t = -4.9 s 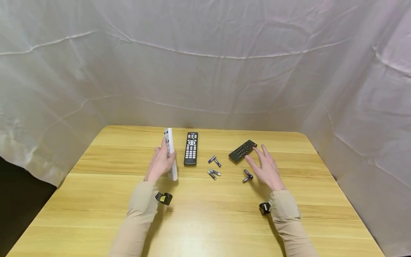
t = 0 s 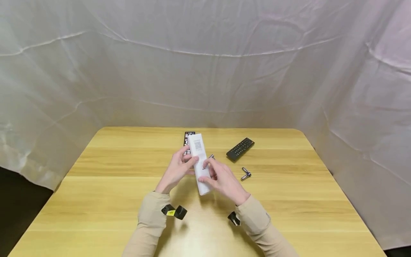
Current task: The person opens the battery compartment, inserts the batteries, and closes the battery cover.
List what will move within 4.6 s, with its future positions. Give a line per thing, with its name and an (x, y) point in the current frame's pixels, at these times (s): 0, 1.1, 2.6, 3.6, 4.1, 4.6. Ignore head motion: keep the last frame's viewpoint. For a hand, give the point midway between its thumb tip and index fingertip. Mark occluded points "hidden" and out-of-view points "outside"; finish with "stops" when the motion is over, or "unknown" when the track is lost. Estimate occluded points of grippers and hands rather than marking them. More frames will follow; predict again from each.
white battery cover: (204, 177) (204, 178) (204, 178) (207, 175) (216, 167) (232, 161)
right hand: (203, 175) (203, 175) (204, 175) (205, 173) (214, 166) (231, 159)

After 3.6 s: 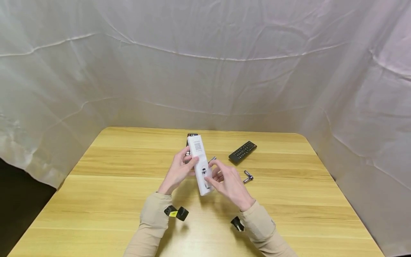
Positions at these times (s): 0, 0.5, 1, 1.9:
white battery cover: (210, 176) (219, 169) (235, 163) (261, 164)
right hand: (208, 174) (217, 168) (234, 161) (260, 160)

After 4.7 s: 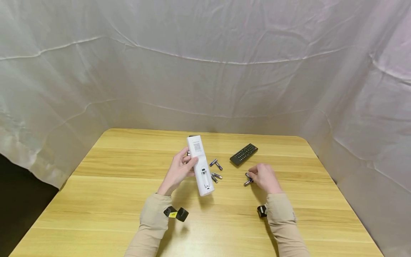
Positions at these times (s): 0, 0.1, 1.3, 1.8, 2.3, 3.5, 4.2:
blue and silver battery: (249, 176) (249, 176) (248, 177) (248, 177) (249, 174) (250, 164) (246, 162)
right hand: (249, 173) (248, 173) (249, 175) (248, 176) (251, 176) (248, 166) (246, 160)

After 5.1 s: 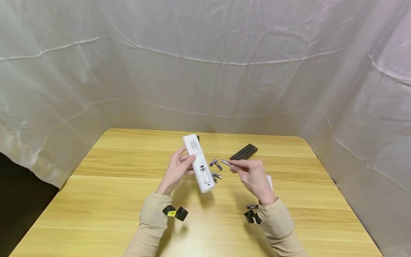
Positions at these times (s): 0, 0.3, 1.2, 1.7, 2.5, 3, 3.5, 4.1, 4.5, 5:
blue and silver battery: (227, 163) (218, 169) (207, 173) (205, 173) (206, 175) stops
right hand: (231, 165) (223, 172) (211, 179) (209, 180) (212, 185) (213, 187) (213, 188) (214, 188) (215, 186) (221, 182)

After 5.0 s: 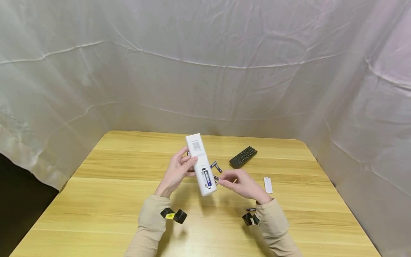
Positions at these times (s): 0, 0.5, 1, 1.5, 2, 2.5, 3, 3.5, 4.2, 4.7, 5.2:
blue and silver battery: (251, 209) (251, 209) (251, 209) (251, 209) (251, 209) (254, 209) (252, 205) (239, 192) (232, 171) (227, 164) (225, 163)
right hand: (220, 184) (236, 185) (242, 193) (244, 203) (249, 210) (251, 209) (249, 204) (236, 189) (231, 169) (227, 164) (223, 164)

